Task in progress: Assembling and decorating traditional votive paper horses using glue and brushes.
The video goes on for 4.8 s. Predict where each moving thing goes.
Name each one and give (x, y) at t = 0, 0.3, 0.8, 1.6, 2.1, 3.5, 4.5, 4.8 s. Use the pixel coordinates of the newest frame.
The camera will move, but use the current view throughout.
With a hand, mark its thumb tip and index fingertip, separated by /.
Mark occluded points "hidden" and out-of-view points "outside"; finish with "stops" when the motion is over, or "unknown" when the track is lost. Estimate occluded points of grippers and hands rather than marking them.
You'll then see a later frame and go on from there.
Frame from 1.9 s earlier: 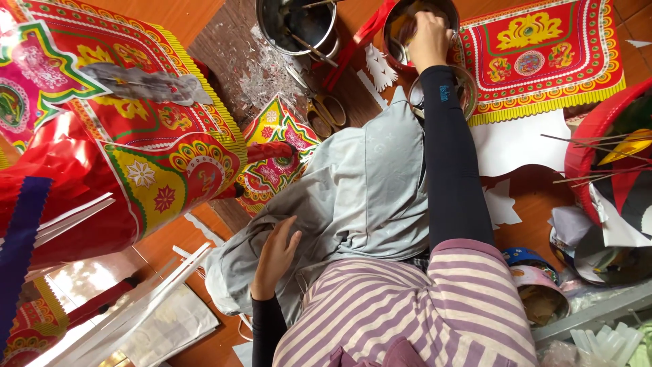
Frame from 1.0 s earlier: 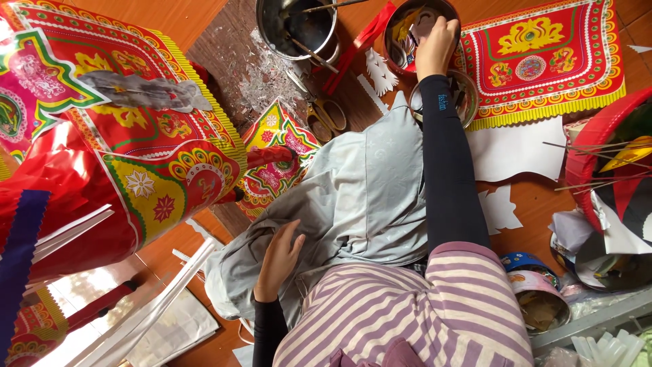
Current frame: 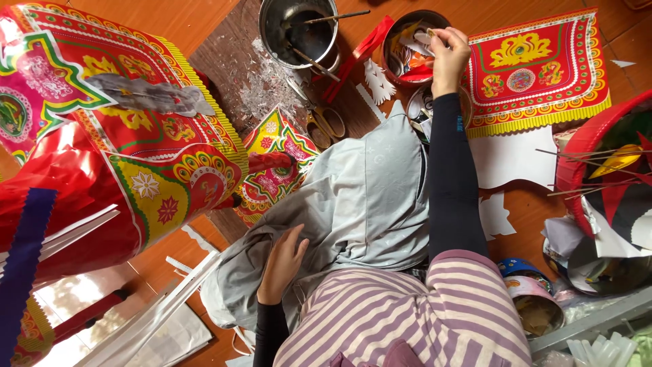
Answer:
small round yellow paper flower: (432, 33) (432, 38) (332, 172) (294, 211) (296, 214) hidden hidden hidden
small round yellow paper flower: hidden hidden hidden hidden (412, 43) hidden (288, 91) (278, 117)
left hand: (307, 240)/(301, 224) (306, 241)/(301, 225) (308, 207)/(316, 200) (290, 216)/(291, 213) (291, 217)/(293, 213) (280, 219)/(284, 210) (267, 204)/(273, 192) (287, 177)/(287, 176)
right hand: (433, 38)/(431, 33) (434, 38)/(435, 40) (332, 172)/(329, 169) (427, 40)/(428, 40) (416, 42)/(417, 40) (315, 48)/(311, 51) (294, 92)/(286, 89) (283, 179)/(274, 172)

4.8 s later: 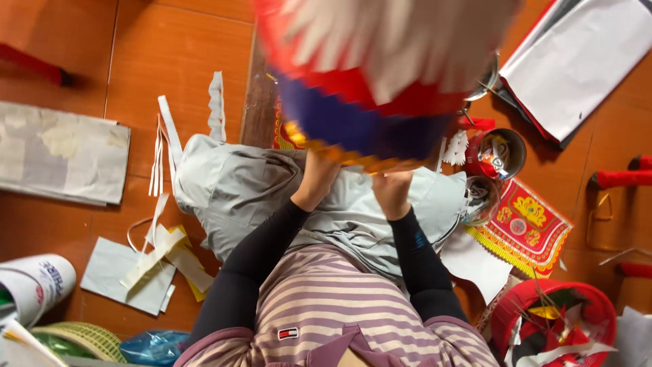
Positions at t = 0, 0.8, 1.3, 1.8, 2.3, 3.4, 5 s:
small round yellow paper flower: hidden (342, 140) (312, 118) hidden hidden hidden hidden
small round yellow paper flower: (414, 112) (356, 146) (364, 141) (523, 55) hidden hidden hidden
light grey cloth: (321, 212) (321, 212) (321, 212) (321, 212) (321, 212) (321, 212) (338, 191)
left hand: (346, 151)/(344, 150) (335, 143)/(342, 136) (305, 125)/(310, 111) (242, 112)/outside (272, 129)/(276, 28) (236, 144)/(256, 25) (279, 115)/(279, 110)
right hand: (378, 159)/(382, 149) (359, 149)/(355, 144) (371, 143)/(370, 139) (526, 64)/(568, 41) (464, 100)/(502, 74) (469, 100)/(500, 77) unknown

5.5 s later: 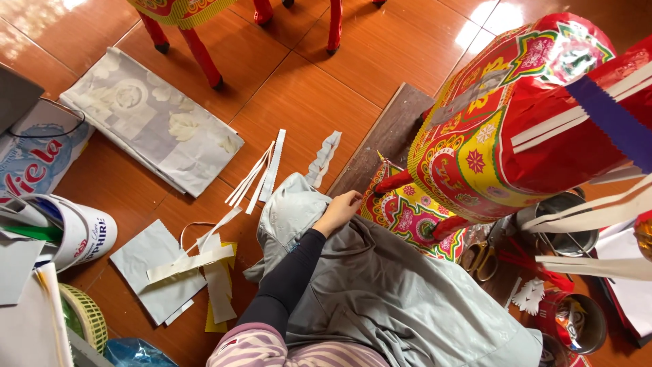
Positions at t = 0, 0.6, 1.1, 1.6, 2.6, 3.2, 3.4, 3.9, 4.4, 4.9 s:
slim metal craft knife: hidden hidden hidden hidden hidden outside (583, 291) (534, 263) (519, 265) outside
light grey cloth: (382, 285) (388, 287) (372, 284) (382, 276) (410, 303) stops
left hand: (361, 201)/(361, 197) (359, 198)/(359, 194) (355, 189)/(359, 185) (359, 208)/(365, 204) (389, 294)/(402, 286) (521, 246)/(515, 169) (491, 237)/(492, 167) (419, 223)/(403, 176) (539, 250)/(502, 145) outside/(617, 125)

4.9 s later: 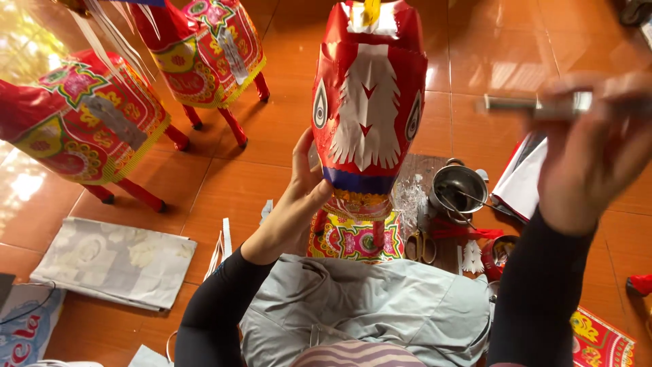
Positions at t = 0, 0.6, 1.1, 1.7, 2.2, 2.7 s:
slim metal craft knife: (555, 105) (447, 21) (354, 23) (504, 286) (546, 359) (532, 320)
left hand: (325, 184)/(314, 127) (340, 176)/(326, 129) (347, 179)/(330, 129) (331, 190)/(319, 137) (311, 250)/(316, 249) (305, 245)/(308, 244)
right hand: (584, 113)/(592, 106) outside outside/(376, 11) (475, 69)/(482, 71) (541, 346)/(545, 347) (532, 333)/(537, 321)

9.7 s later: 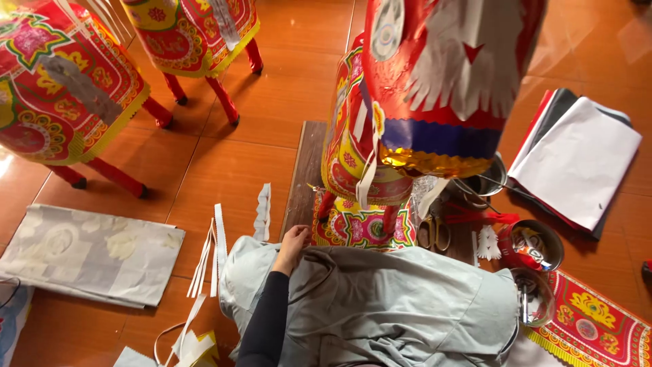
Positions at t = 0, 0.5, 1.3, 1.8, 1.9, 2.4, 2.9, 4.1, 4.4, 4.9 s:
left hand: (307, 228)/(311, 227) (293, 203)/(296, 199) (337, 69)/(385, 7) (343, 55)/(371, 1) (362, 64)/(377, 5) (249, 130)/(247, 111) (367, 267)/(366, 266) (336, 248)/(337, 248) (336, 247)/(336, 247) (368, 238)/(368, 237)

